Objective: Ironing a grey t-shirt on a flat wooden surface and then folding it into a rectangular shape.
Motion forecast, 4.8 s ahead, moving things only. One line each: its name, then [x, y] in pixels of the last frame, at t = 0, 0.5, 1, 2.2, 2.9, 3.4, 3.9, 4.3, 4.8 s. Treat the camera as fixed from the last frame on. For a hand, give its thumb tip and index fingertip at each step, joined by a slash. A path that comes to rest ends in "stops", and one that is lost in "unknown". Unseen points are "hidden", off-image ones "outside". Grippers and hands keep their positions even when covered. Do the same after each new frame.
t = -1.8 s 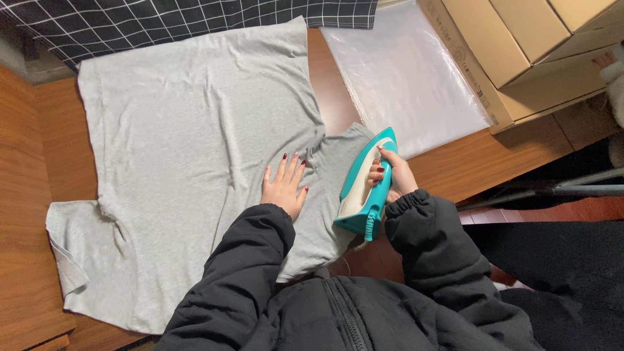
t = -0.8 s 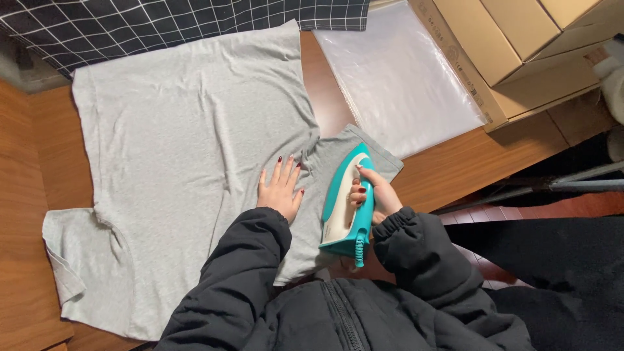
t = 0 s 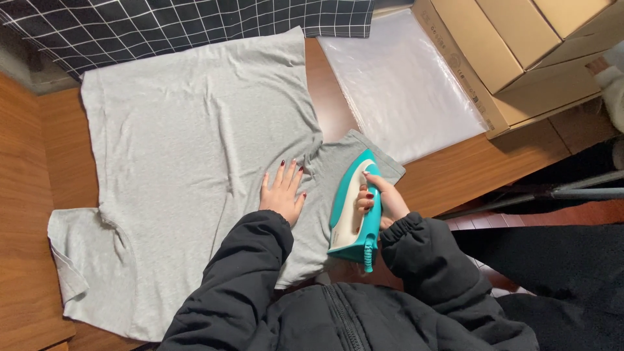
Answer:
teal and white iron: [355, 207] [376, 193] [357, 210] [365, 195] [363, 185] [313, 217] [330, 205] [300, 216] [313, 215]
left hand: [304, 194]/[301, 171] [304, 194]/[301, 171] [304, 193]/[301, 171] [305, 194]/[301, 172] [304, 193]/[300, 172] [262, 193]/[252, 173] [259, 197]/[247, 176] stops
right hand: [364, 172]/[365, 187] [392, 154]/[392, 167] [367, 172]/[367, 187] [366, 162]/[367, 177] [364, 151]/[365, 164] [300, 194]/[306, 207] [322, 175]/[326, 190] [287, 189]/[293, 203] [301, 193]/[312, 206]

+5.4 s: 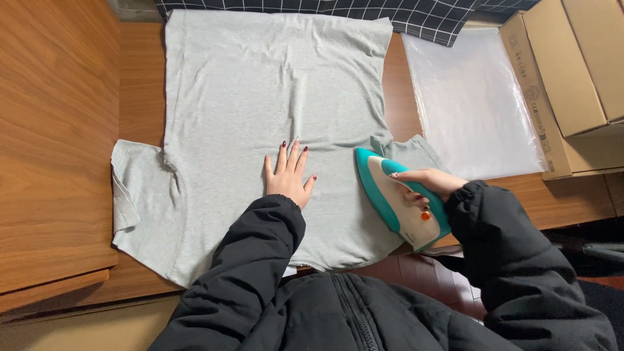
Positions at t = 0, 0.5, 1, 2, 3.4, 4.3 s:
teal and white iron: [402, 198] [378, 186] [413, 189] [380, 197] [331, 224] [352, 213]
left hand: [314, 176]/[306, 151] [315, 177]/[307, 150] [310, 185]/[294, 164] [330, 181]/[312, 174] [341, 198]/[337, 207] [353, 186]/[350, 198]
right hand: [392, 179]/[407, 193] [367, 169]/[380, 184] [403, 179]/[407, 190] [386, 166]/[375, 184] [387, 169]/[384, 146] [406, 149]/[407, 140]

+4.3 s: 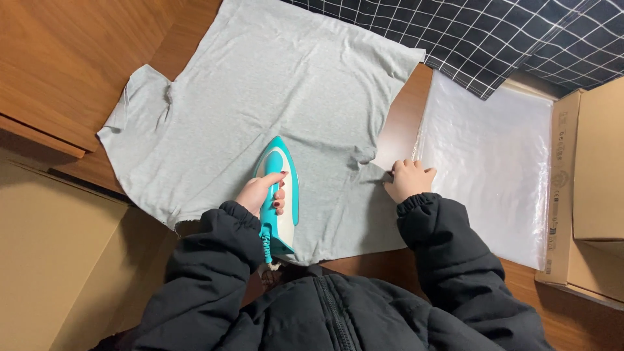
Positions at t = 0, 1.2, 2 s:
teal and white iron: [277, 198] [305, 172] [348, 188]
grey t-shirt: [271, 132] [272, 114] [280, 113]
left hand: [288, 173]/[283, 184] [323, 148]/[320, 168] [373, 165]/[370, 186]
right hand: [390, 182]/[396, 175] [398, 119]/[416, 99] [384, 146]/[395, 129]

